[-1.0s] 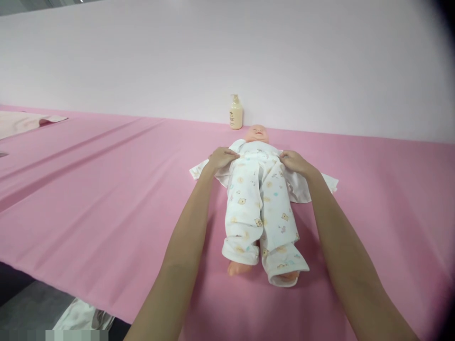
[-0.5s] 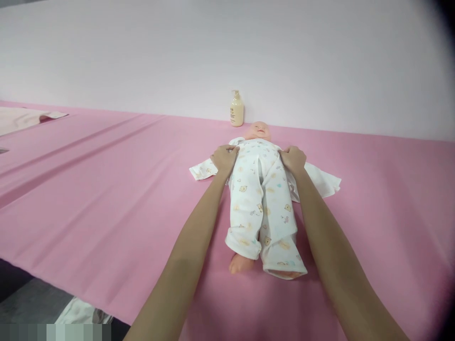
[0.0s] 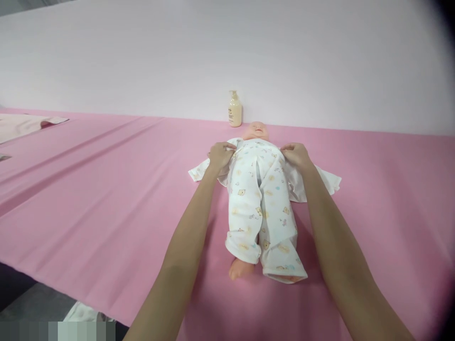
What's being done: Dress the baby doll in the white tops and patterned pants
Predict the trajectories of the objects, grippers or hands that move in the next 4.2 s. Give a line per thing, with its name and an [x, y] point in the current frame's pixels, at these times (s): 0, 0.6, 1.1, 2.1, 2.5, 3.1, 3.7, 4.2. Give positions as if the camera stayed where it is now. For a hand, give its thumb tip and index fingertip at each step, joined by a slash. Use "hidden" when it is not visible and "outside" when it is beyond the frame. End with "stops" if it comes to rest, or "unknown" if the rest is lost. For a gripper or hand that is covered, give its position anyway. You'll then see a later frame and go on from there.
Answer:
white patterned baby pants: [260, 201] [266, 216] stops
white long-sleeved baby top: [257, 145] [257, 145] [265, 149] [262, 162] [261, 166] stops
left hand: [231, 151]/[235, 149] [272, 151]/[279, 136] [240, 164]/[235, 169] [262, 159]/[261, 149] [254, 145]/[254, 147] [257, 144]/[257, 143] stops
right hand: [282, 154]/[280, 151] [293, 151]/[294, 148] [298, 160]/[301, 156] [268, 140]/[267, 145] [257, 146]/[261, 151] [263, 142]/[258, 139] [266, 140]/[262, 138] [265, 141]/[264, 133]

